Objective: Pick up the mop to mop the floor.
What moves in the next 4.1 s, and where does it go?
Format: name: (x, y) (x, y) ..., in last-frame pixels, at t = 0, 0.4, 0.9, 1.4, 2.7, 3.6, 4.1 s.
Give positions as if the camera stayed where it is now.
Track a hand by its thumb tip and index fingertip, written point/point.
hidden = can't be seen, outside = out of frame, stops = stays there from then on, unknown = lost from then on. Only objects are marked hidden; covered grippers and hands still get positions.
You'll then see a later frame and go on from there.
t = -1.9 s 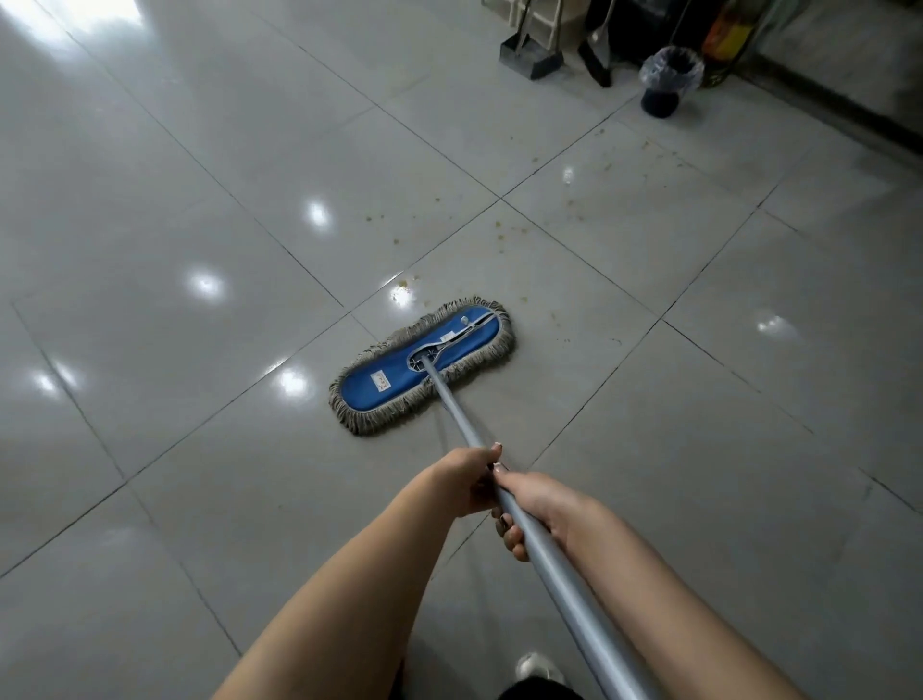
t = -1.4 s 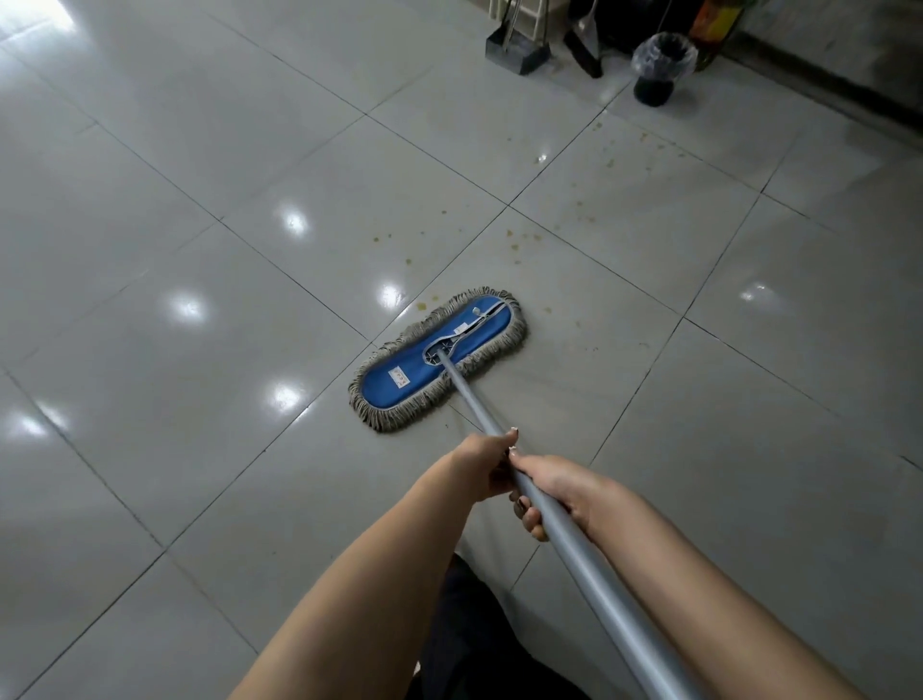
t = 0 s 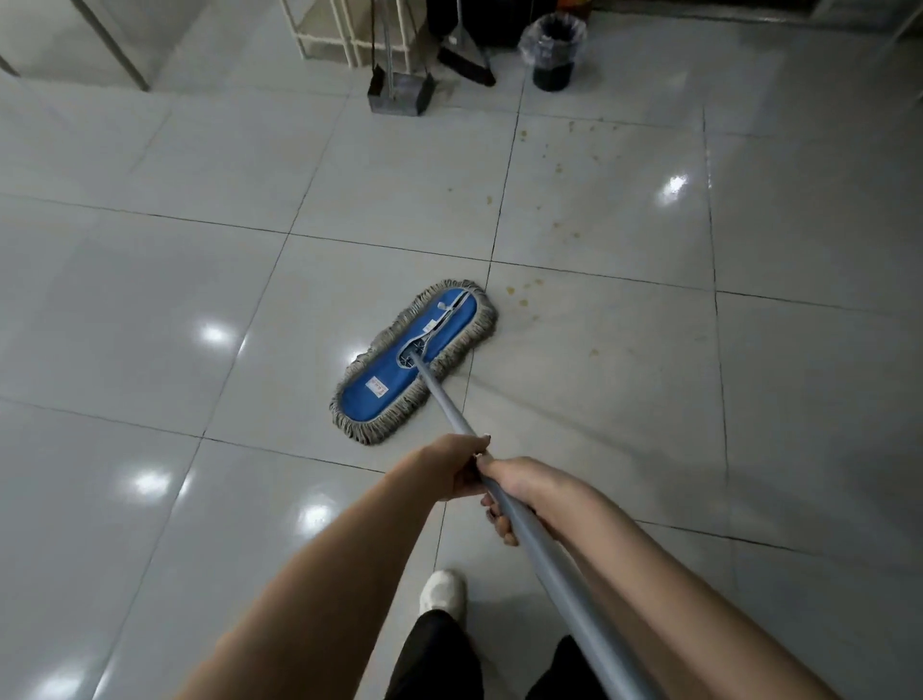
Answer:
blue flat dust mop with grey handle: (450, 411) (416, 421) (475, 521) outside outside (761, 453) (744, 367)
left hand: (492, 442)/(487, 461) (457, 458)/(447, 477) (524, 556)/(515, 579) outside outside (798, 499)/(790, 515) (777, 417)/(775, 425)
right hand: (476, 458)/(487, 504) (428, 486)/(434, 518) (504, 592)/(517, 647) outside outside (792, 505)/(814, 553) (789, 413)/(811, 450)

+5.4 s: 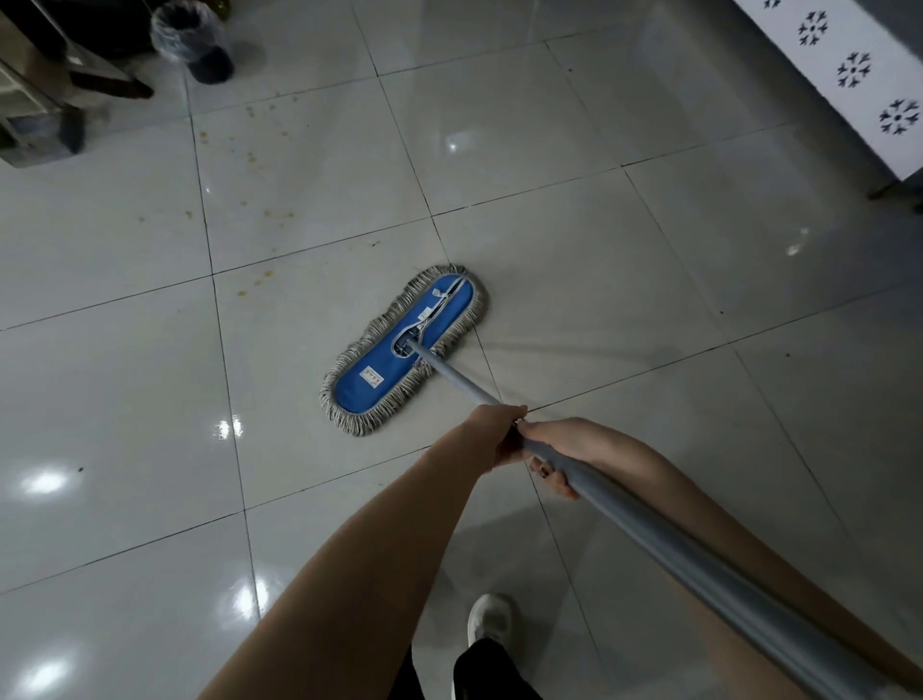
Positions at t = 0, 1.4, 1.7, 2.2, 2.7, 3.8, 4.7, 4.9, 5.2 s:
blue flat dust mop with grey handle: (467, 387) (316, 327) (298, 426) (262, 593) (229, 569) (78, 354) (47, 187) (27, 159) outside
left hand: (529, 414)/(526, 424) (366, 354)/(359, 376) (352, 443)/(339, 467) (335, 593)/(326, 627) (298, 561)/(299, 599) (136, 359)/(139, 393) (101, 207)/(93, 219) (79, 179)/(70, 190) (46, 145)/(40, 150)
right hand: (510, 425)/(531, 461) (310, 394)/(316, 398) (301, 511)/(313, 516) outside (245, 653)/(259, 690) (80, 385)/(67, 411) (51, 209)/(47, 218) (33, 179)/(26, 184) outside

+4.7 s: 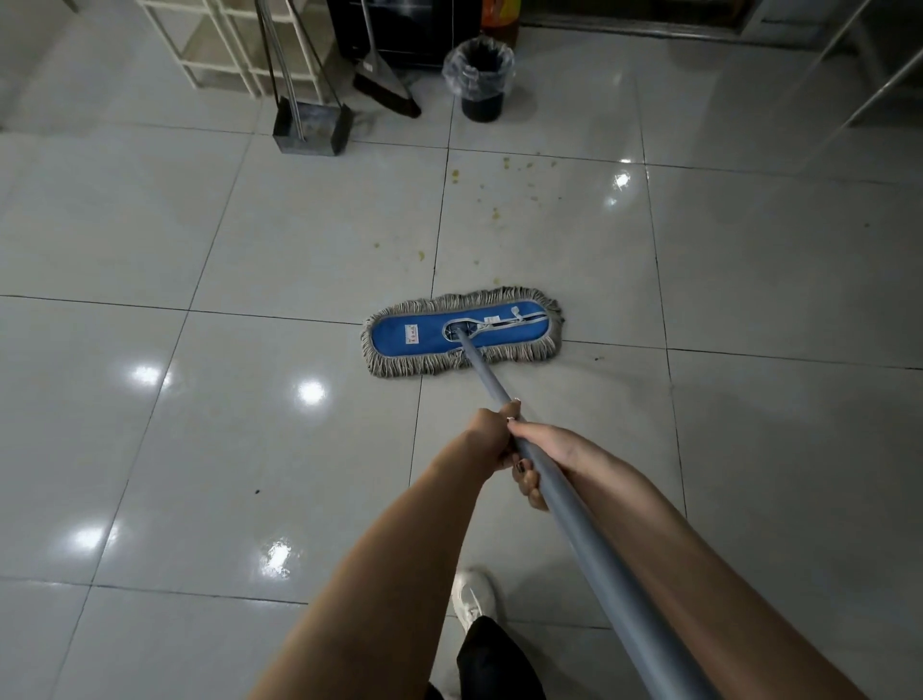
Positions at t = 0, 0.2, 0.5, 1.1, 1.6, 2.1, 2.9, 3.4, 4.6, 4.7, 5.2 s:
blue flat dust mop with grey handle: (490, 382) (471, 333) (431, 262) (385, 156) (405, 84) (419, 20) outside (488, 29) (524, 31) (526, 16) outside
left hand: (518, 405)/(519, 431) (499, 356)/(499, 379) (463, 290)/(463, 303) (417, 199)/(404, 207) (430, 128)/(420, 131) (439, 63)/(429, 63) (451, 25)/(442, 26) (508, 77)/(495, 83) (543, 81)/(532, 78) (544, 66)/(533, 62) (548, 45)/(538, 45)
right hand: (498, 424)/(517, 464) (480, 369)/(496, 401) (438, 292)/(446, 314) (386, 173)/(375, 183) (410, 101)/(397, 94) (417, 28)/(406, 19) outside (494, 36)/(489, 27) (533, 42)/(532, 42) (536, 26)/(532, 23) outside

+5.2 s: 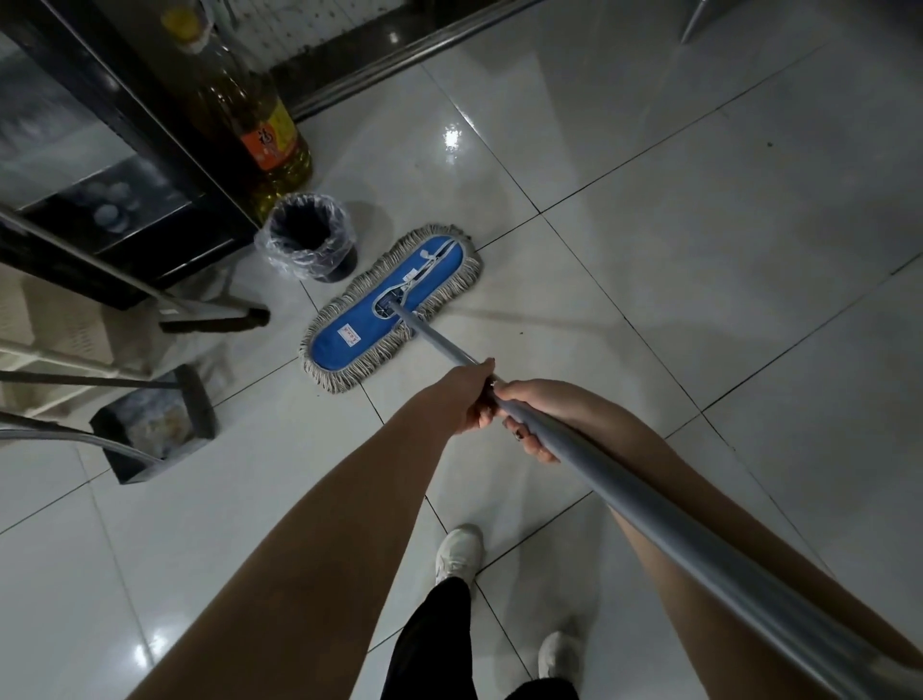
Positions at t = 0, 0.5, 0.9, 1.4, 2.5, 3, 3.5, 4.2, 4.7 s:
blue flat dust mop with grey handle: (448, 348) (617, 456) (861, 640) outside outside outside outside outside outside
left hand: (494, 364)/(493, 389) (646, 459)/(651, 492) (863, 615)/(880, 664) outside outside outside outside outside outside
right hand: (495, 395)/(513, 417) (688, 521)/(724, 563) outside outside outside outside outside outside outside

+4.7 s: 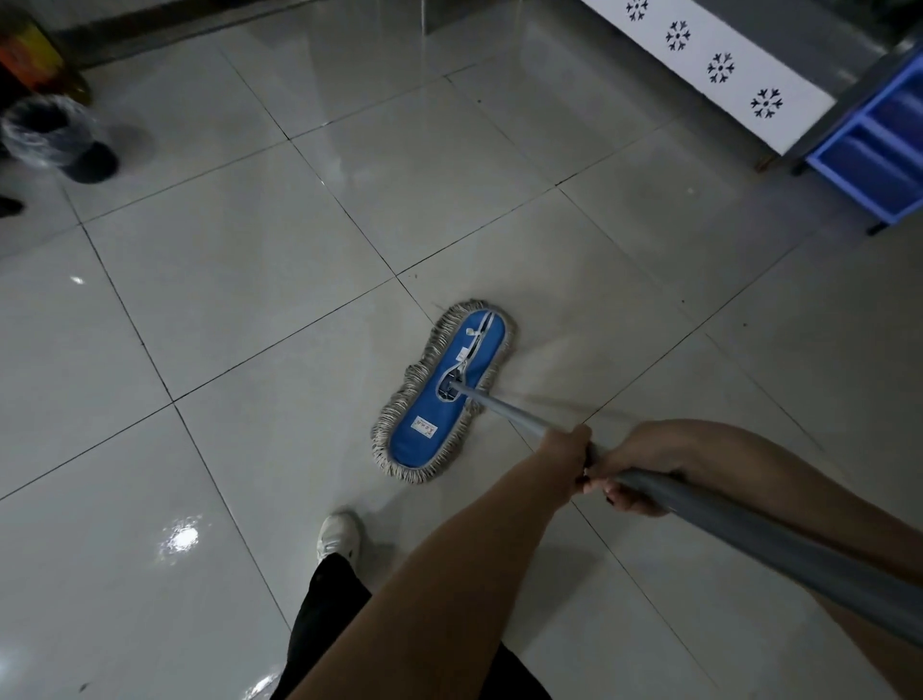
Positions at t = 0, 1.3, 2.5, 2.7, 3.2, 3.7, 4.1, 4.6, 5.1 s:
blue flat dust mop with grey handle: (521, 417) (498, 408) (678, 442) (695, 447) (618, 415) (457, 326) (319, 231) (141, 142) outside
left hand: (587, 433)/(589, 448) (542, 430)/(545, 441) (697, 441)/(706, 463) (730, 451)/(745, 471) (653, 415)/(655, 434) (498, 335)/(511, 354) (362, 241)/(371, 253) (191, 152)/(188, 152) outside
right hand: (586, 484)/(608, 497) (534, 468)/(554, 481) (785, 497)/(823, 526) (802, 497)/(815, 518) (700, 451)/(716, 477) (514, 358)/(538, 375) (362, 242)/(384, 256) (175, 148)/(196, 157) outside

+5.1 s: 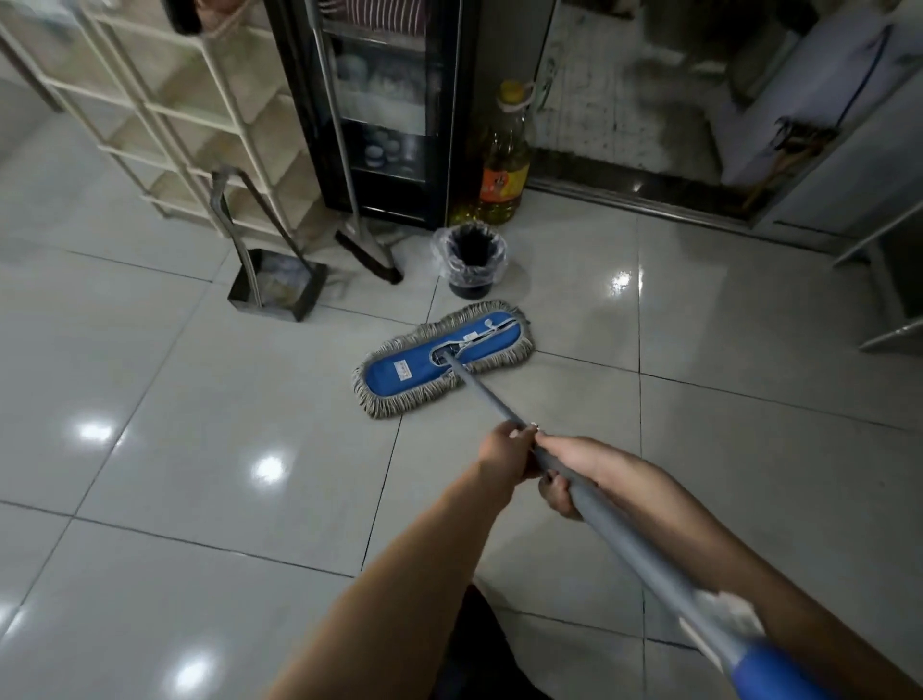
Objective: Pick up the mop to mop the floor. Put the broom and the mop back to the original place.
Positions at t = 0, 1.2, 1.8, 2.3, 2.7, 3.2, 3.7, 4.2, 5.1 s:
blue flat dust mop with grey handle: (506, 411) (441, 98) (400, 35) outside outside outside outside outside outside
grey broom with yellow hanging loop: (335, 123) (335, 123) (335, 123) (335, 123) (335, 123) (361, 169) (369, 178) (373, 182) (382, 132)
left hand: (536, 430)/(536, 429) (437, 103)/(448, 124) (382, 30)/(404, 69) (388, 2)/(413, 51) outside/(385, 31) outside/(307, 9) (322, 3)/(315, 16) (323, 13)/(323, 25) outside
right hand: (528, 439)/(547, 474) (424, 81)/(418, 79) outside outside outside outside outside outside outside

